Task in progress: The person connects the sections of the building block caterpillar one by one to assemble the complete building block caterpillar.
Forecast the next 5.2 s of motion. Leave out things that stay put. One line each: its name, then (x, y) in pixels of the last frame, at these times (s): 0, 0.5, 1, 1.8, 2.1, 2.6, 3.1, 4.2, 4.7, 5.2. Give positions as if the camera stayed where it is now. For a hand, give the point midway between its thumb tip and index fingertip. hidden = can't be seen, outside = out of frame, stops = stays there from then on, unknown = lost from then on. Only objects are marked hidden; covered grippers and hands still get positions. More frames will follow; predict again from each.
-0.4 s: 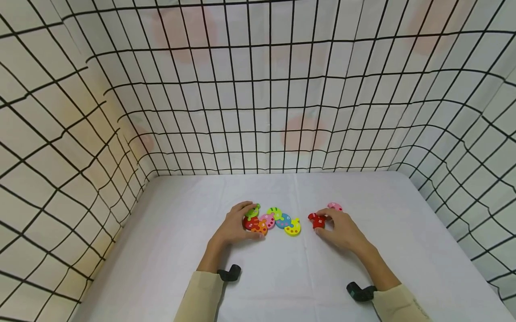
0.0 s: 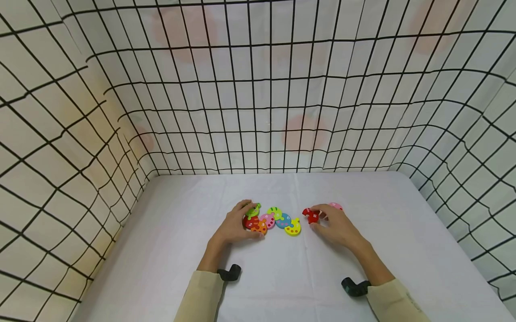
red caterpillar block: (311, 216) (303, 216) (300, 219) stops
pink caterpillar block: (335, 207) (335, 207) (335, 207) (335, 207) (335, 207) (335, 207) (336, 208) (327, 205) (310, 211) (304, 212)
right hand: (314, 218) (306, 218) (303, 220) (302, 221) (308, 218) (327, 211) (336, 208) (329, 206) (313, 211) (307, 213)

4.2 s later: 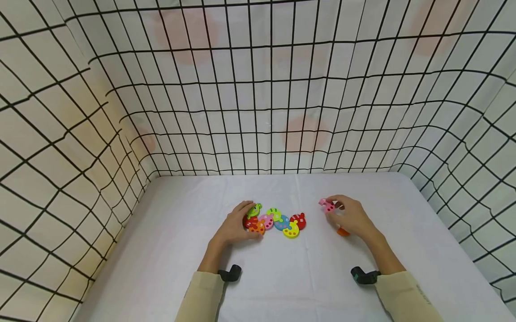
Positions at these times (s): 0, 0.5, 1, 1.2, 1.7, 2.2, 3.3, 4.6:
pink caterpillar block: (327, 206) (311, 212) (305, 213) (306, 214) stops
orange caterpillar tail block: (343, 231) hidden hidden hidden hidden hidden (346, 228) (331, 222)
right hand: (330, 207) (314, 212) (308, 214) (309, 215) (308, 217) (315, 216) (346, 229) (332, 221)

